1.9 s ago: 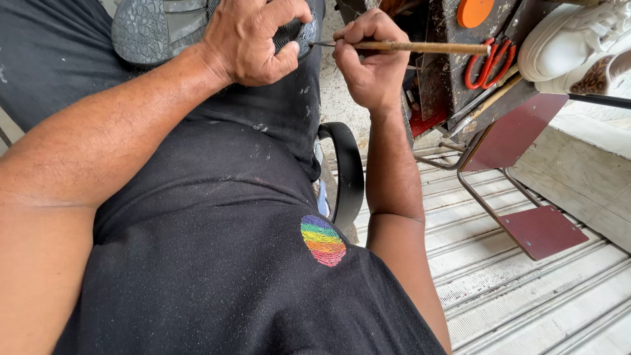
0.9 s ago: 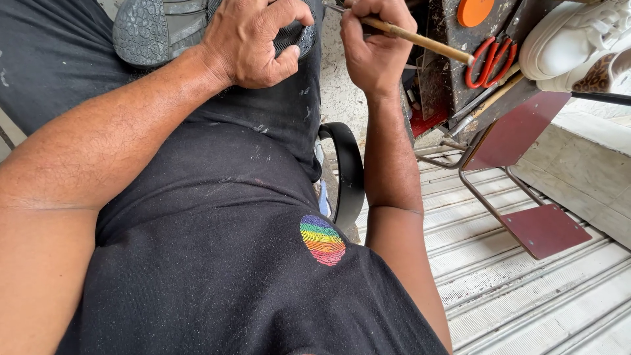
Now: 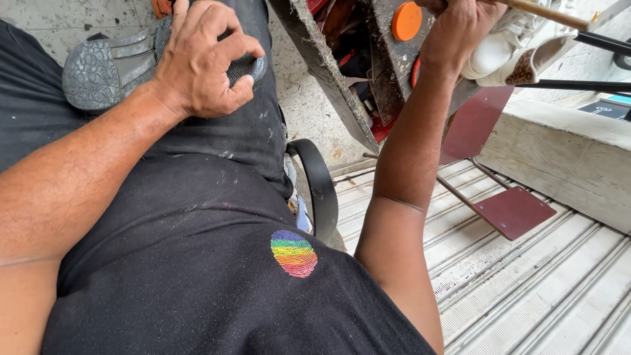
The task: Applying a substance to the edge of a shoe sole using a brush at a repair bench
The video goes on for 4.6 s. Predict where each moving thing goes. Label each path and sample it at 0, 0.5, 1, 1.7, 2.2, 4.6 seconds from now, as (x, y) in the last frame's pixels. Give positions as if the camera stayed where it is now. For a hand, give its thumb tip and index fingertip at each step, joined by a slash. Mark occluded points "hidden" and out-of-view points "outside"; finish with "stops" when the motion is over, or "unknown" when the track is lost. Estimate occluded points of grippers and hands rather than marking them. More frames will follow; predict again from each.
wooden-handled brush: (527, 7) hidden hidden (389, 50) (329, 58) (332, 75)
left hand: (246, 76)/(254, 50) (248, 73)/(261, 50) (240, 57)/(244, 49) (234, 49)/(237, 53) (238, 48)/(237, 57) (245, 55)/(233, 56)

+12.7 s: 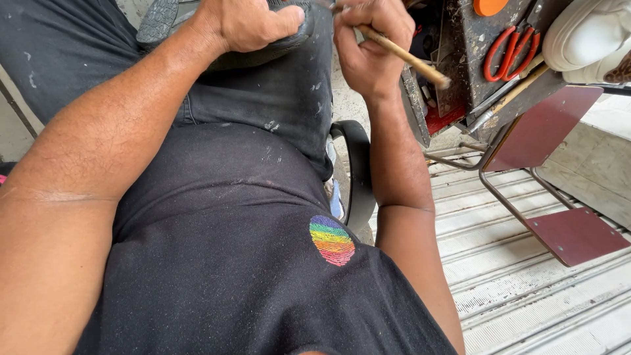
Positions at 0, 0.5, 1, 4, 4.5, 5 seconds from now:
dark green sneaker with gray sole: hidden (208, 18) outside (250, 23) (235, 3) (222, 39)
wooden-handled brush: (386, 43) outside hidden (340, 43) (335, 22) (391, 57)
right hand: (343, 11)/(343, 26) outside outside (296, 22)/(299, 33) (283, 6)/(291, 15) (333, 26)/(347, 39)

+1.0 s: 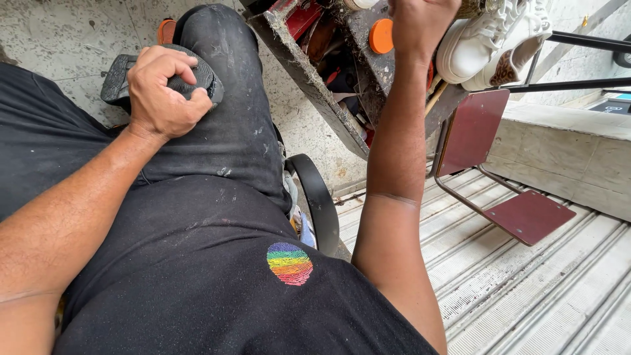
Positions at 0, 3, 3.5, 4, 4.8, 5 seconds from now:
dark green sneaker with gray sole: (158, 79) (186, 94) (169, 80) (161, 111) (168, 126) (169, 133)
wooden-handled brush: hidden (261, 99) (250, 85) (290, 106) (292, 113) (322, 122)
left hand: (195, 91)/(188, 86) (197, 118)/(197, 81) (173, 91)/(181, 68) (203, 82)/(216, 45) (216, 84)/(219, 73) (212, 87)/(210, 85)
right hand: outside/(423, 7) (221, 88)/(225, 97) (204, 80)/(212, 85) (239, 91)/(254, 99) (251, 104)/(260, 114) (281, 111)/(280, 124)

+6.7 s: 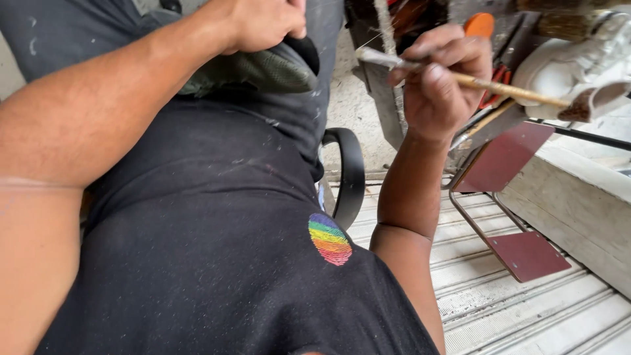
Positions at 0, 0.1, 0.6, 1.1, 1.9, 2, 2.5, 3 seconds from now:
wooden-handled brush: (463, 80) (427, 95) (388, 100) (394, 90) (393, 96) (396, 99) (395, 102) (382, 68)
right hand: (433, 70)/(441, 64) (376, 83)/(383, 83) (343, 75)/(346, 83) (350, 68)/(354, 77) (348, 75)/(352, 87) (353, 80)/(355, 91) (349, 83)/(353, 94) (333, 53)/(336, 61)

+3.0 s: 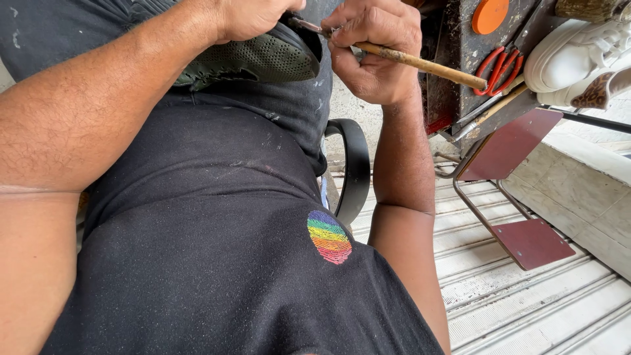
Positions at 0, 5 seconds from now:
dark green sneaker with gray sole: (237, 57) (222, 59)
left hand: (300, 17)/(276, 18) (279, 10)/outside

